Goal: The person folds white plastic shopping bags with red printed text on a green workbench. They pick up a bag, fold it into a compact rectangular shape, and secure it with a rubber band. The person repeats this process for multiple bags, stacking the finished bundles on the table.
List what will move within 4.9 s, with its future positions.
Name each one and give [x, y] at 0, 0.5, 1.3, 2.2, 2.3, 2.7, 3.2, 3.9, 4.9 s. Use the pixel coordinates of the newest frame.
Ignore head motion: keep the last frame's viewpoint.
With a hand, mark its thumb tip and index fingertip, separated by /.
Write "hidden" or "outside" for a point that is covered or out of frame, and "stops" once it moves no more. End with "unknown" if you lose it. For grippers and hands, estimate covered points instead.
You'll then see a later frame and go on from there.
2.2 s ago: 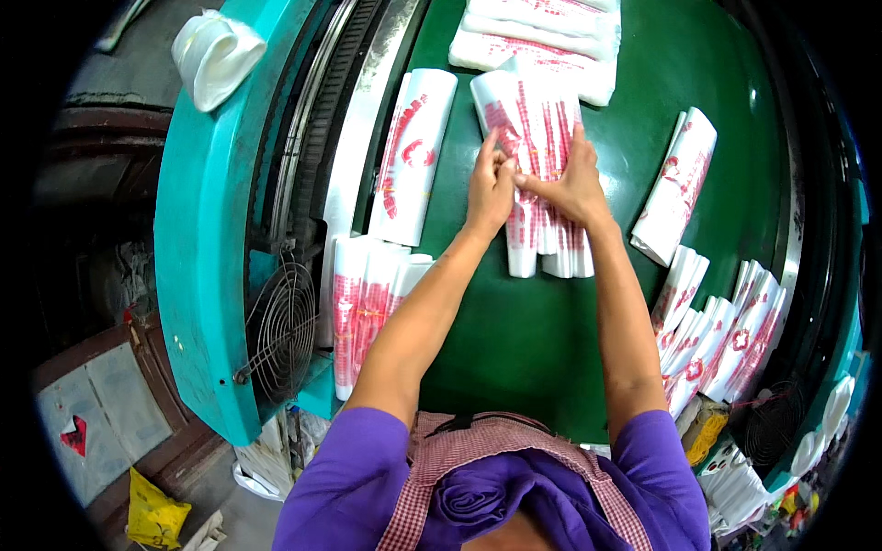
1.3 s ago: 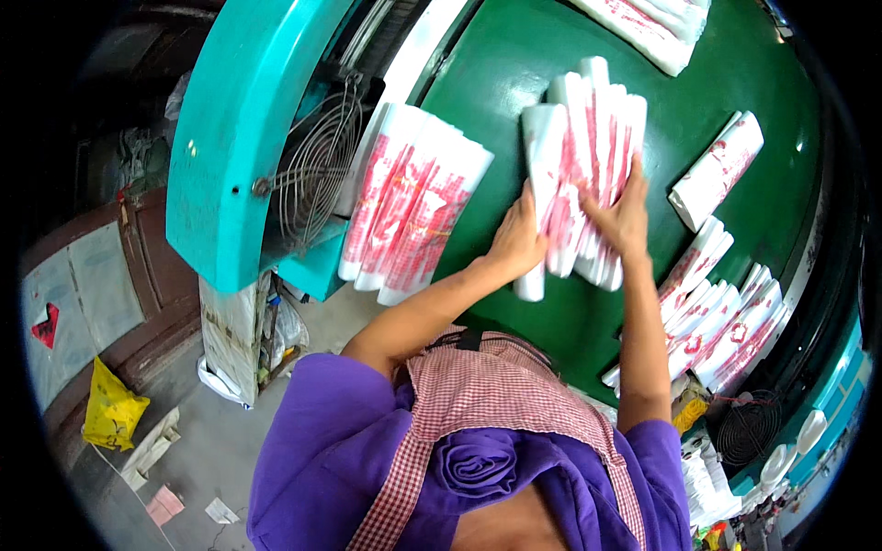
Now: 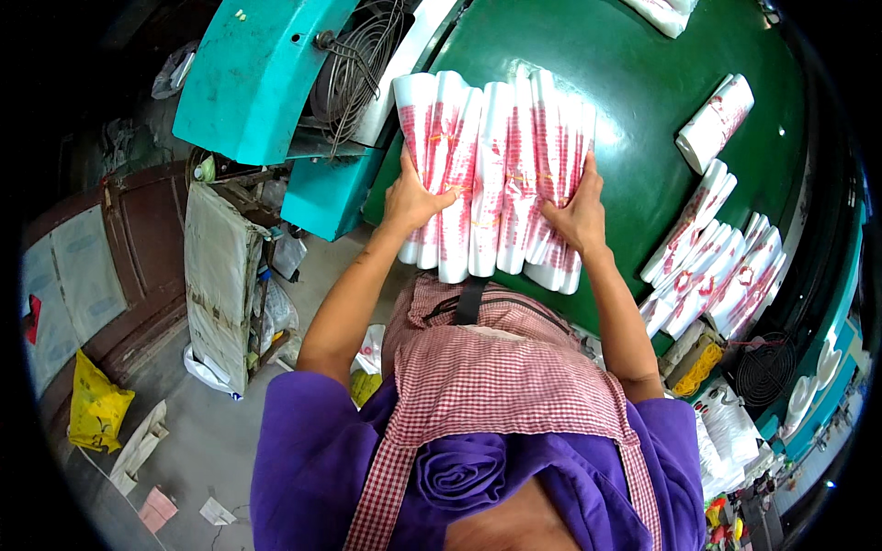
bunch of rolled white and red bag bundles: [496, 176] [514, 199] [210, 267] [208, 306] stops
left hand: [455, 191]/[404, 141] [499, 199]/[451, 148] [240, 290]/[214, 276] [228, 334]/[220, 336] [228, 331]/[220, 331] [312, 268]/[311, 249] [461, 180]/[466, 156] [467, 96]/[466, 66] [468, 96]/[468, 67]
right hand: [546, 202]/[595, 155] [564, 205]/[586, 160] [271, 246]/[254, 181] [248, 309]/[240, 295] [257, 302]/[248, 291] [457, 258]/[463, 234] [616, 263]/[662, 281] [675, 141]/[677, 116] [600, 108]/[596, 96]

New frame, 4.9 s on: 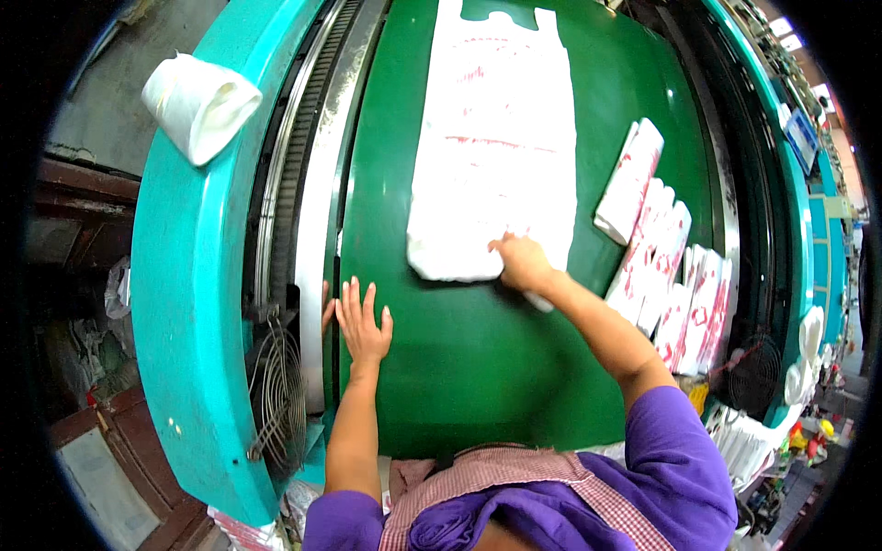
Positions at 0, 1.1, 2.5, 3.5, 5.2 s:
stack of white bags with red print: [493, 165] [492, 358] [488, 297] [472, 297] [489, 375]
white plastic handle offcut: hidden [550, 199] [592, 453] [661, 421] hidden
left hand: [385, 310]/[372, 284] [417, 381]/[407, 339] [405, 398]/[415, 372] [406, 407]/[411, 390] [465, 414]/[475, 402]
right hand: [505, 265]/[497, 253] [436, 365]/[433, 344] [602, 452]/[611, 449] [636, 413]/[636, 412] [504, 407]/[506, 378]

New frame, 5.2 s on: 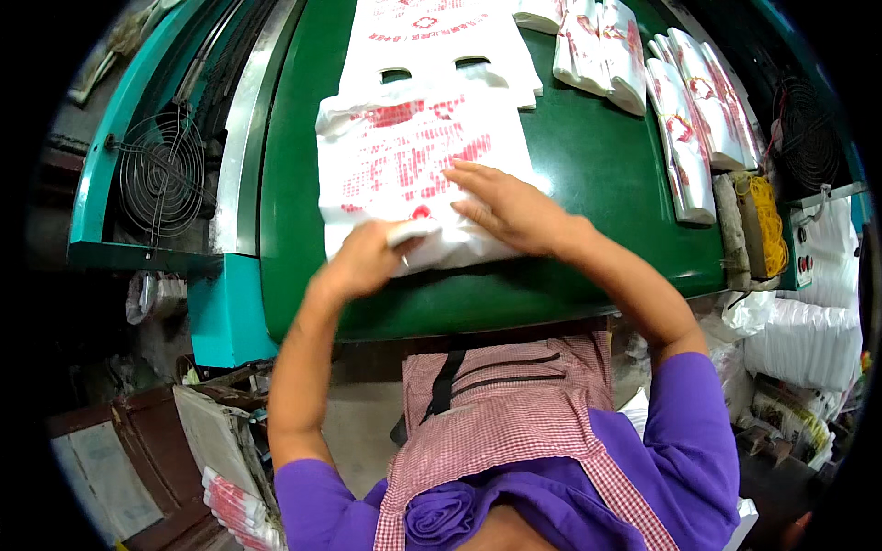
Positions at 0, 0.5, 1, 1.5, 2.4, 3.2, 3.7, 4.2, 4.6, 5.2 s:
stack of white bags with red print: [420, 172] [432, 171] [427, 258] [440, 240] [445, 280] [417, 240] [403, 257] [522, 232] [538, 204] [350, 189]
left hand: [410, 252]/[423, 235] [401, 245]/[424, 213] [393, 299]/[408, 276] [426, 288]/[441, 262] [458, 292]/[455, 251] [398, 226]/[428, 218] [398, 248]/[416, 228] [476, 221]/[493, 198] [497, 198]/[508, 163] [310, 182]/[297, 175]
right hand: [459, 222]/[451, 181] [479, 309]/[469, 256] [523, 265]/[479, 255] [528, 288]/[509, 248] [748, 176]/[756, 181] [751, 146]/[753, 149] [721, 167]/[719, 162] [713, 148]/[713, 146] [612, 156]/[599, 137] [451, 233]/[430, 220]

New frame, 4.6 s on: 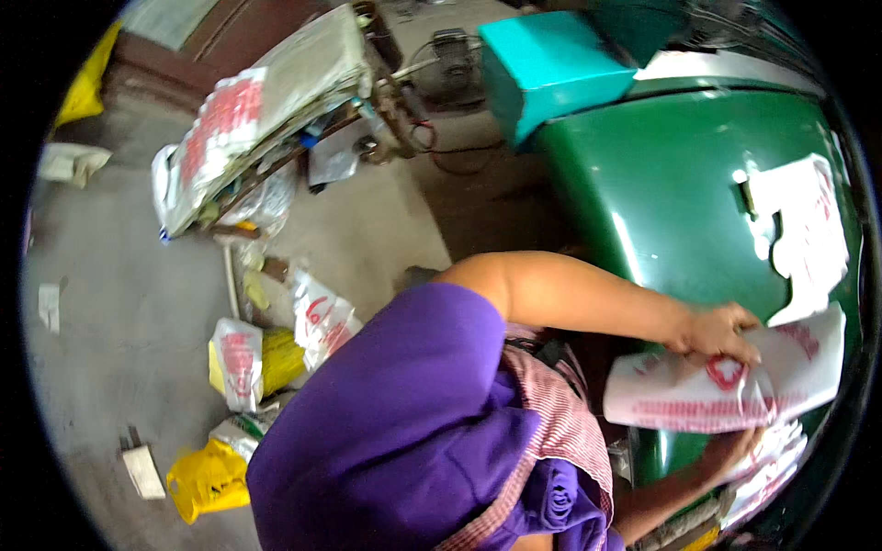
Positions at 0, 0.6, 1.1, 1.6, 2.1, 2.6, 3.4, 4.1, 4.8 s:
stack of white bags with red print: [724, 379] [688, 188] [689, 105] stops
stack of white bags with red print: [802, 234] [802, 234] [787, 242] [719, 299] [731, 279] [733, 298] [738, 297] [691, 338] [698, 347]
left hand: [753, 368]/[758, 358] [721, 172]/[726, 159] [654, 223]/[680, 208] [552, 230]/[601, 262] [690, 297]/[687, 282] [671, 477]/[710, 460] [700, 266]/[702, 257] [629, 289]/[645, 304] [655, 304]/[674, 313]
right hand: [748, 419]/[753, 402] [722, 332]/[723, 308] [754, 270]/[751, 265] [615, 438]/[656, 400] [707, 358]/[718, 342] [684, 320]/[701, 310] [680, 320]/[722, 303] [705, 389]/[710, 365] [669, 405]/[682, 378]

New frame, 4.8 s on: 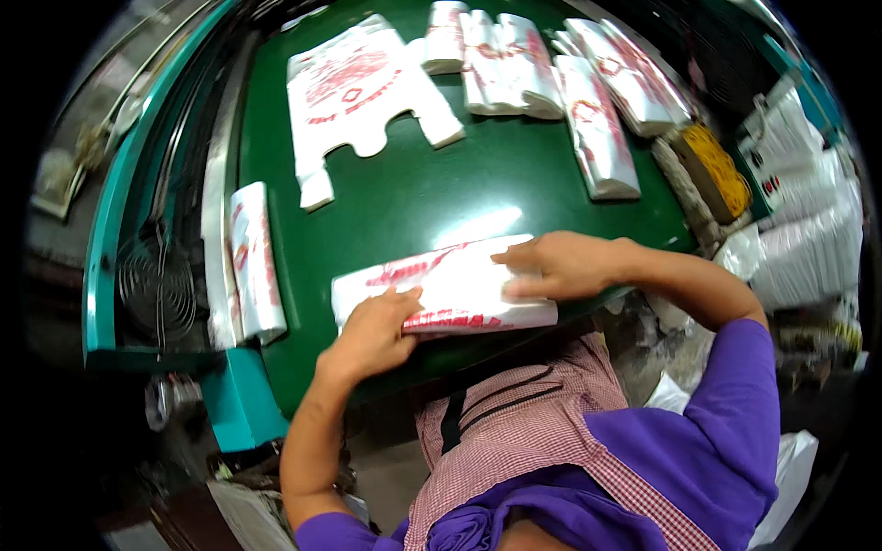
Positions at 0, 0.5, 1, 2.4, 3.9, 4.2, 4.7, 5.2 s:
stack of white bags with red print: [444, 289] [445, 303] [453, 330] [291, 233] stops
stack of white bags with red print: [358, 94] [358, 94] [358, 94] [358, 94] [435, 257] [422, 245] stops
left hand: [410, 337]/[422, 308] [388, 304]/[383, 282] [445, 345]/[431, 319] [326, 290]/[310, 258] [400, 397]/[398, 373] [419, 314]/[408, 302] [435, 348]/[453, 319] [421, 334]/[425, 296]
right hand: [514, 308]/[500, 273] [487, 250]/[488, 236] [738, 156]/[741, 158] [462, 271]/[448, 226] [583, 318]/[562, 301] [510, 276]/[496, 266] [476, 285]/[456, 254] [479, 335]/[458, 296]

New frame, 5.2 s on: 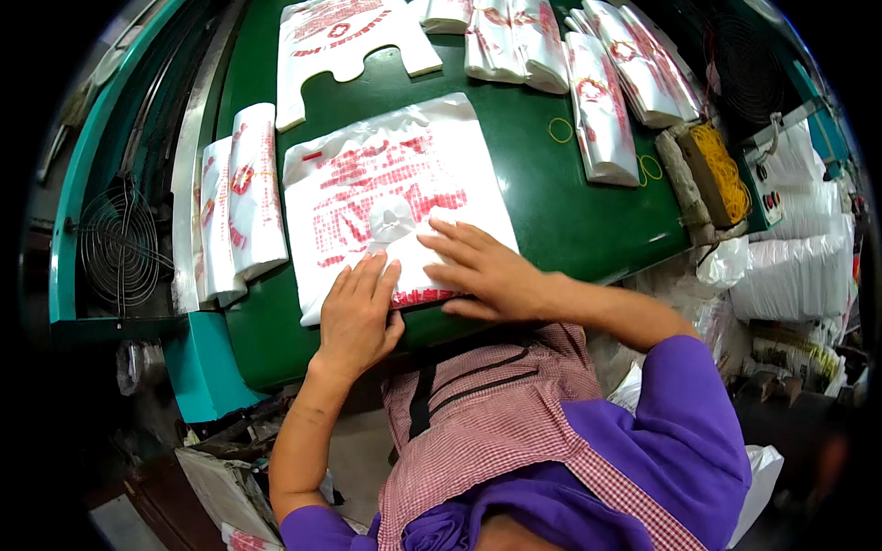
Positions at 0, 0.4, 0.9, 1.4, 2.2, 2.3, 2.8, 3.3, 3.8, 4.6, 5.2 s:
stack of white bags with red print: [393, 207] [418, 223] [407, 280] [423, 270] [416, 276] [412, 291] [394, 235] [406, 293] [288, 169] [265, 167] [279, 177]
stack of white bags with red print: [345, 39] [345, 39] [345, 39] [345, 39] [345, 39] [345, 39] [345, 39] [345, 39] [345, 39] [367, 105] [412, 206]
left hand: [391, 306]/[397, 266] [370, 310]/[386, 291] [363, 351]/[369, 328] [362, 314]/[374, 293] [385, 293]/[375, 248] [396, 303]/[384, 265] [337, 260]/[354, 229] [354, 290]/[344, 258] [303, 223]/[290, 192] [301, 219]/[286, 201] [351, 371]/[361, 323]
right hand: [452, 311]/[433, 269] [488, 213]/[465, 196] [462, 267]/[427, 248] [480, 271]/[458, 262] [507, 170]/[510, 151] [541, 154]/[552, 139] [411, 212]/[404, 193] [459, 332]/[400, 288] [297, 187]/[292, 154] [421, 175]/[419, 169] [561, 306]/[527, 266]

